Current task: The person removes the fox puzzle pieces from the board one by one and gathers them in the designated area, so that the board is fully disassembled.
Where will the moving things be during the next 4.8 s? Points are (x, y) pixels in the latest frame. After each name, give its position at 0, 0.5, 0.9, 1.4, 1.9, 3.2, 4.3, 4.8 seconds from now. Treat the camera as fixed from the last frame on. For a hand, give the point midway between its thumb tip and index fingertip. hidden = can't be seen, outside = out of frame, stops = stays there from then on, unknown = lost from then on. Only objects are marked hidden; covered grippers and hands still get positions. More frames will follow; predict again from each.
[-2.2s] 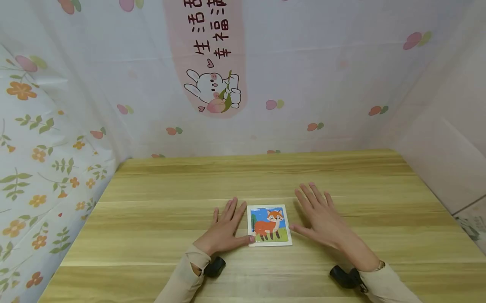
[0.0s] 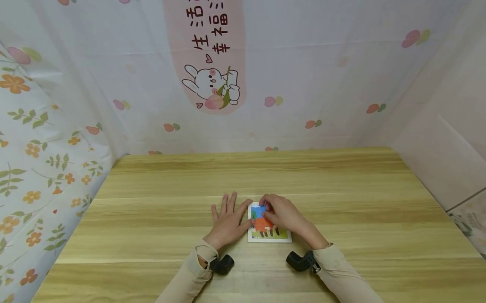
sky and treetop puzzle piece: (257, 210) (257, 210) (257, 209) (268, 202) (291, 195) (287, 202) stops
right hand: (265, 211) (264, 211) (261, 211) (273, 203) (296, 197) (294, 204) (294, 201) (287, 199)

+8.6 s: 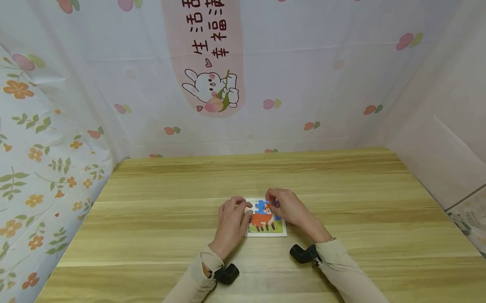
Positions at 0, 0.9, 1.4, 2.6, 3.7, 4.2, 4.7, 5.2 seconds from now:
sky and fox ear puzzle piece: (263, 206) (263, 206) (263, 206) (265, 202) (295, 196) (303, 199) stops
left hand: (255, 213) (267, 231) stops
right hand: (270, 205) (270, 205) (271, 205) (273, 202) (304, 197) (314, 200) stops

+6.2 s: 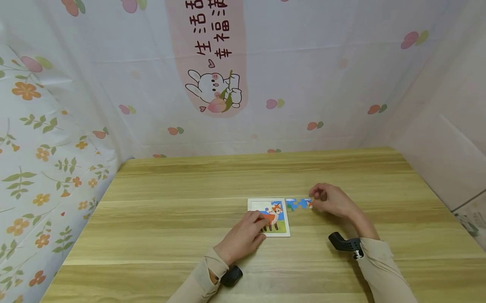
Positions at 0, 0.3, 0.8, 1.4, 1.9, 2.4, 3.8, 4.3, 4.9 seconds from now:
fox face puzzle piece: (277, 206) (277, 206) (277, 206) (277, 206) (278, 205) (277, 205) (277, 204) (284, 201) (296, 195)
right hand: (315, 200) (304, 199) (282, 209) (278, 209) (279, 209) (281, 211) (279, 207) (283, 205) (298, 199)

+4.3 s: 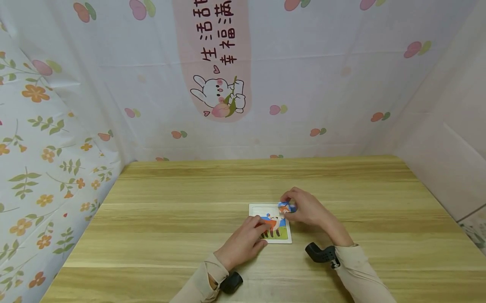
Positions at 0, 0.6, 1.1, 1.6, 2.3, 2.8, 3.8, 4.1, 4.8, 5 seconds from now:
fox face puzzle piece: (286, 207) (299, 201) (316, 201) (324, 206) (322, 208) stops
left hand: (272, 237) (272, 237) (272, 238) (272, 237) (272, 237) (272, 237) (272, 237) (272, 236) (270, 231) (264, 222)
right hand: (285, 211) (300, 205) (317, 204) (327, 209) (327, 212) (327, 212) (325, 214) (325, 213) (324, 209) (324, 209)

